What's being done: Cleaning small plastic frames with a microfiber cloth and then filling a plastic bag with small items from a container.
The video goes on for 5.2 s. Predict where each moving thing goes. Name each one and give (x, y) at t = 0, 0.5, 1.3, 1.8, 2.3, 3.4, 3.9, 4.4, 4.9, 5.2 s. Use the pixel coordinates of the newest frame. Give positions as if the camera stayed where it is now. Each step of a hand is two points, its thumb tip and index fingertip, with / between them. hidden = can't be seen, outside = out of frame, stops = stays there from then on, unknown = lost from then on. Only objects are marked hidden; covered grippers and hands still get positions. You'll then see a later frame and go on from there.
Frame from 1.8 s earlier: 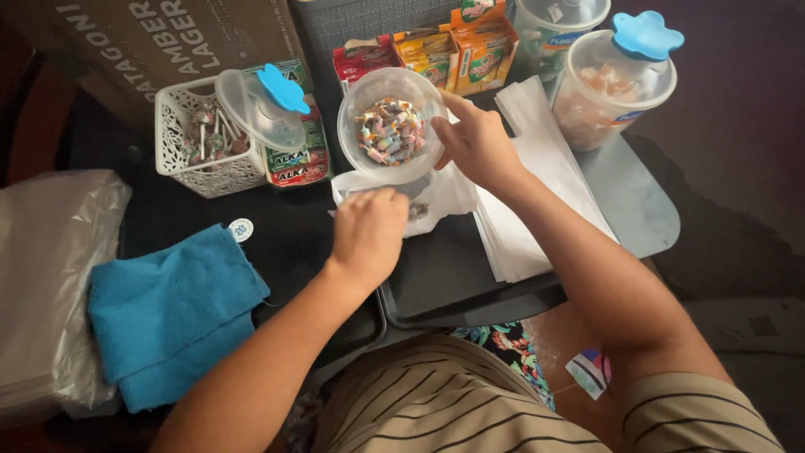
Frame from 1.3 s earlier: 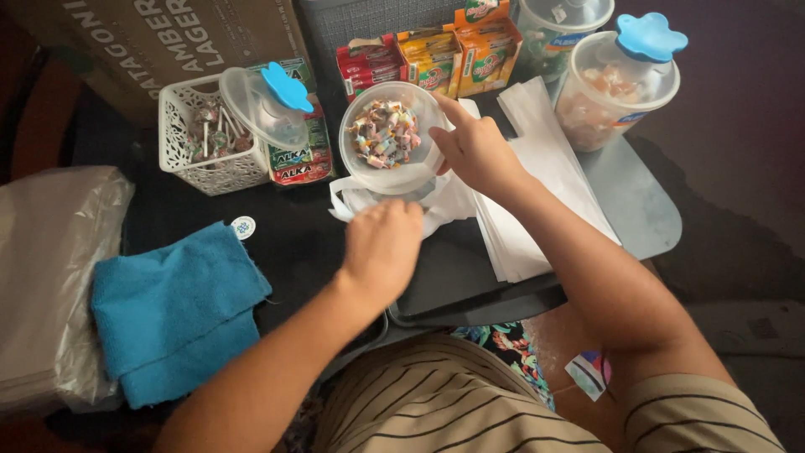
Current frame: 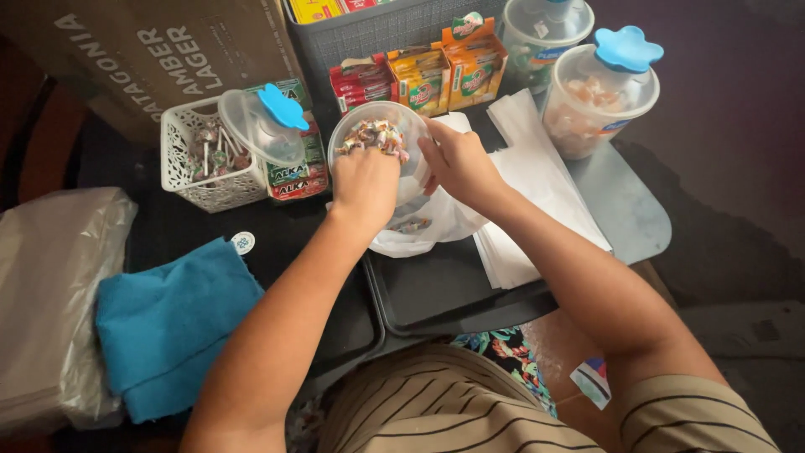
clear round plastic candy container: (381, 154) (398, 134) (382, 146) (390, 139) stops
left hand: (392, 162)/(389, 175) (401, 216)/(402, 225) (403, 173)/(395, 147) (399, 200)/(388, 224) (402, 169)/(398, 168) (416, 181)/(429, 189) (402, 175)/(407, 171) (386, 162)/(412, 158) (407, 171)/(415, 169) (414, 171)/(410, 174)
right hand: (420, 142)/(413, 123) (438, 131)/(435, 110) (422, 145)/(415, 113) (430, 140)/(426, 111) stops

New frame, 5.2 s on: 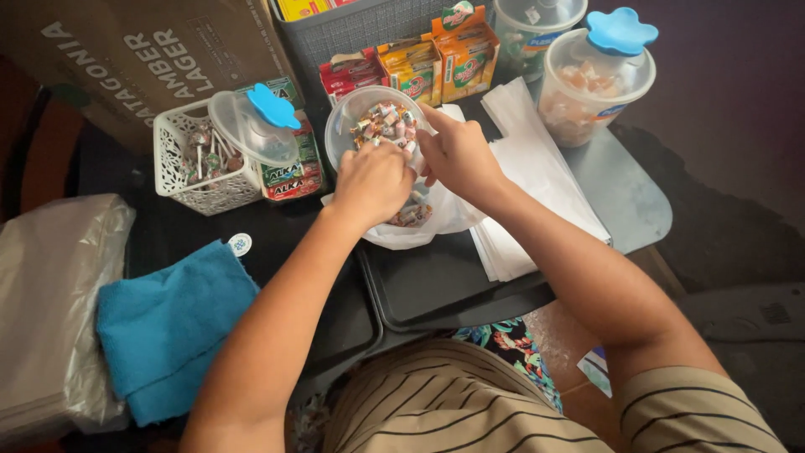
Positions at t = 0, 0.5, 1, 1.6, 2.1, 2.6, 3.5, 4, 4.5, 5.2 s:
left hand: (406, 167)/(404, 169) (384, 182)/(382, 169) (387, 149)/(387, 153) (397, 161)/(396, 157) (391, 137)/(395, 150) (402, 145)/(393, 144) (383, 137)/(388, 140) (406, 201)/(389, 195) (387, 150)/(397, 149) (403, 207)/(402, 200)

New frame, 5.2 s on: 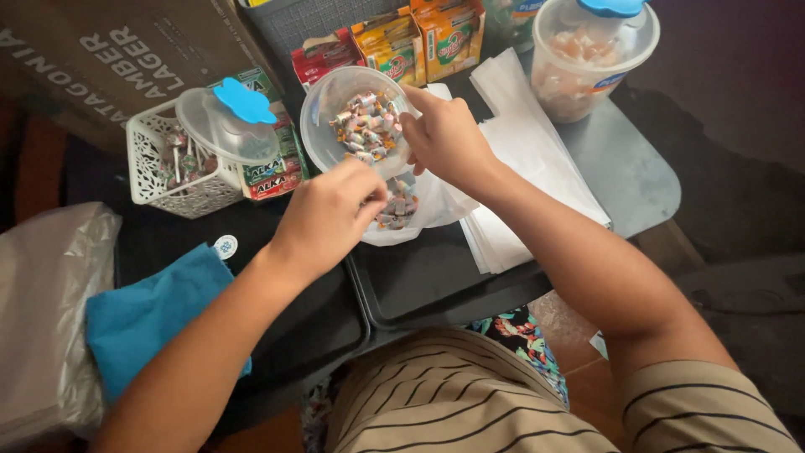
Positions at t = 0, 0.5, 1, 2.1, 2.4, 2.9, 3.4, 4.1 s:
left hand: (380, 203)/(377, 197) (366, 153)/(368, 150) (359, 125)/(365, 139) (372, 121)/(374, 130) (378, 117)/(376, 130) (374, 165)/(378, 169) (368, 125)/(374, 114) (361, 161)/(371, 149)
right hand: (410, 117)/(383, 104) (407, 117)/(401, 89) stops

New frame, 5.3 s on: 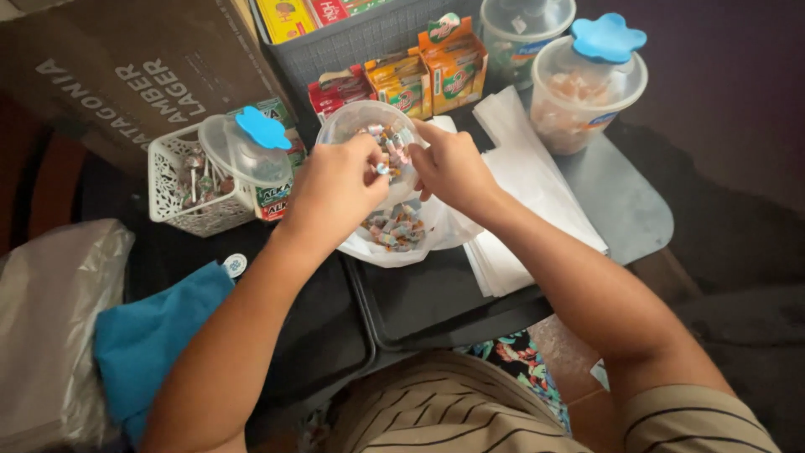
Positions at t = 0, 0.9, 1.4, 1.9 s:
left hand: (379, 172)/(371, 167) (380, 152)/(383, 164) (382, 219)/(380, 214) (377, 165)/(380, 174)

